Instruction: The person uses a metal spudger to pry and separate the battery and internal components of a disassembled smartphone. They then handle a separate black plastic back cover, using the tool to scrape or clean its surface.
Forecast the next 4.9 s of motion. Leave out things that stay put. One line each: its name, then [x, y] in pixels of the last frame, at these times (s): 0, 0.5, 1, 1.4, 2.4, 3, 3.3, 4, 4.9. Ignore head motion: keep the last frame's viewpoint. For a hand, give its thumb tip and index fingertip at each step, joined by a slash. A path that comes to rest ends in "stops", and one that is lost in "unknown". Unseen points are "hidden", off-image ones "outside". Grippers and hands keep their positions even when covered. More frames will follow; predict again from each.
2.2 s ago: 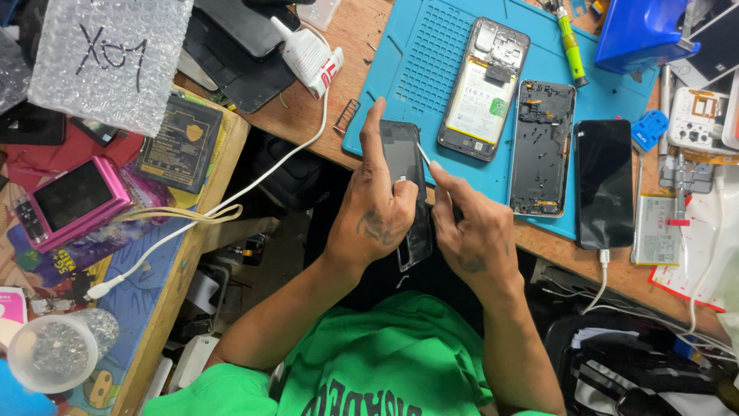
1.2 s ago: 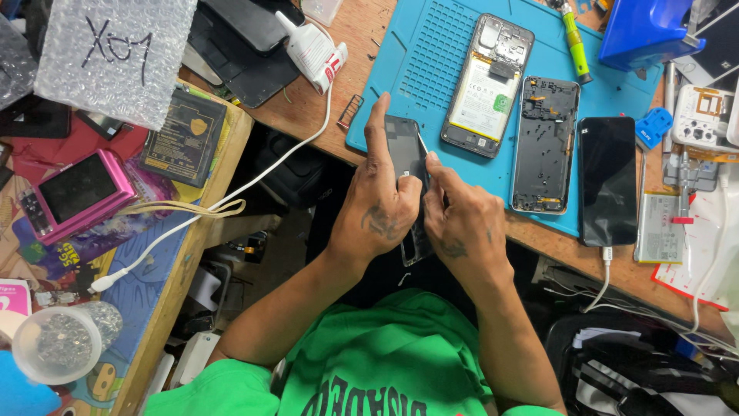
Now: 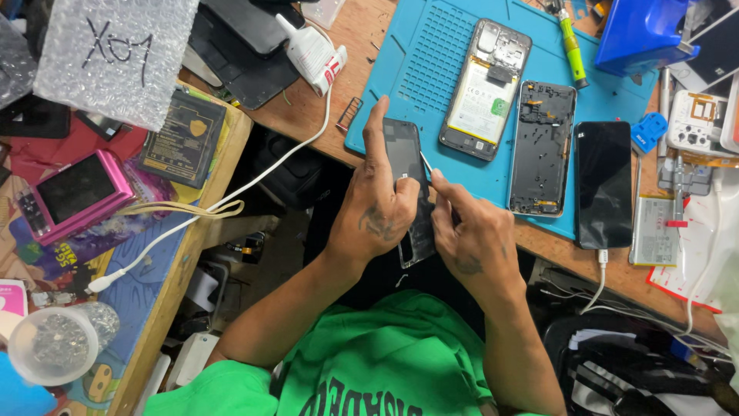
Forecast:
black plastic phone back cover: [409, 192] [397, 192] [394, 189] [388, 190] [391, 195] [392, 196] [393, 195] [395, 199] [402, 204]
thin metal spudger: [428, 165] [433, 162] [429, 145] [434, 146] [425, 159] [422, 156] [423, 156] [424, 163] [420, 184]
left hand: [401, 178]/[372, 98] [399, 165]/[372, 82] [399, 165]/[384, 94] [401, 165]/[383, 92] [399, 179]/[391, 97] [399, 177]/[385, 99] stops
right hand: [437, 200]/[434, 170] [443, 194]/[439, 168] [439, 178]/[435, 154] [446, 178]/[443, 148] [436, 199]/[430, 165] [429, 205]/[426, 166] [429, 210]/[424, 171] [429, 208]/[427, 171] [422, 226]/[422, 189]

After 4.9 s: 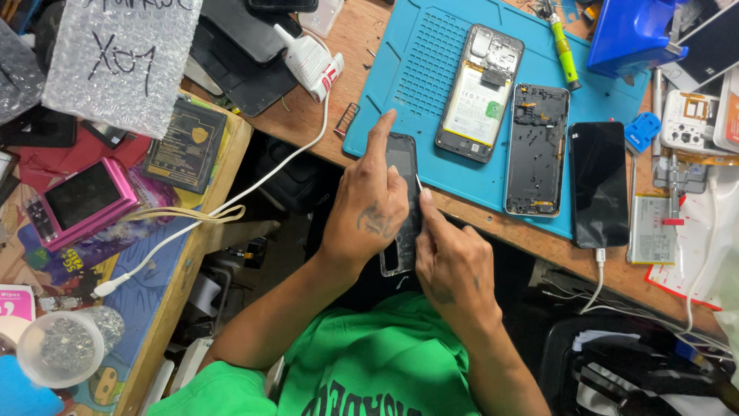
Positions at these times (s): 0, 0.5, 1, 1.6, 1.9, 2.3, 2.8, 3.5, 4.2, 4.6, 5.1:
black plastic phone back cover: [402, 205] [404, 202] [403, 204] [384, 190] [383, 179] [379, 181] [380, 183] [366, 163] stops
thin metal spudger: [419, 185] [422, 171] [422, 160] [424, 159] [431, 161] [428, 158] [430, 148] [437, 179] [431, 169] [427, 165] [425, 157]
left hand: [395, 167]/[385, 105] [395, 169]/[388, 108] [393, 171]/[387, 110] [387, 172]/[366, 94] [397, 159]/[382, 97] [397, 160]/[394, 87] [395, 163]/[385, 93] [412, 160]/[406, 112] stops
right hand: [422, 226]/[421, 190] [427, 220]/[425, 181] [429, 206]/[427, 170] [438, 194]/[433, 161] [439, 196]/[436, 166] [437, 194]/[433, 164] [439, 184]/[434, 153] [454, 214]/[449, 184] [447, 209]/[438, 178] [447, 196]/[438, 168] [441, 191]/[433, 160]

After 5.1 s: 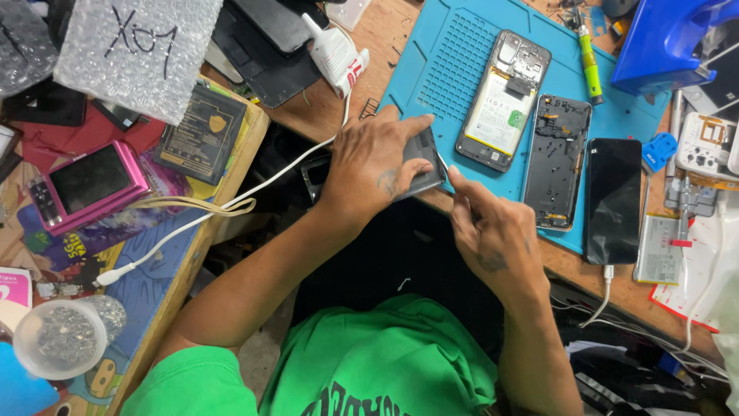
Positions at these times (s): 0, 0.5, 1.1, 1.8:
right hand: [457, 201]/[452, 170] [461, 208]/[456, 178] [452, 204]/[448, 173] [448, 184]/[446, 156]

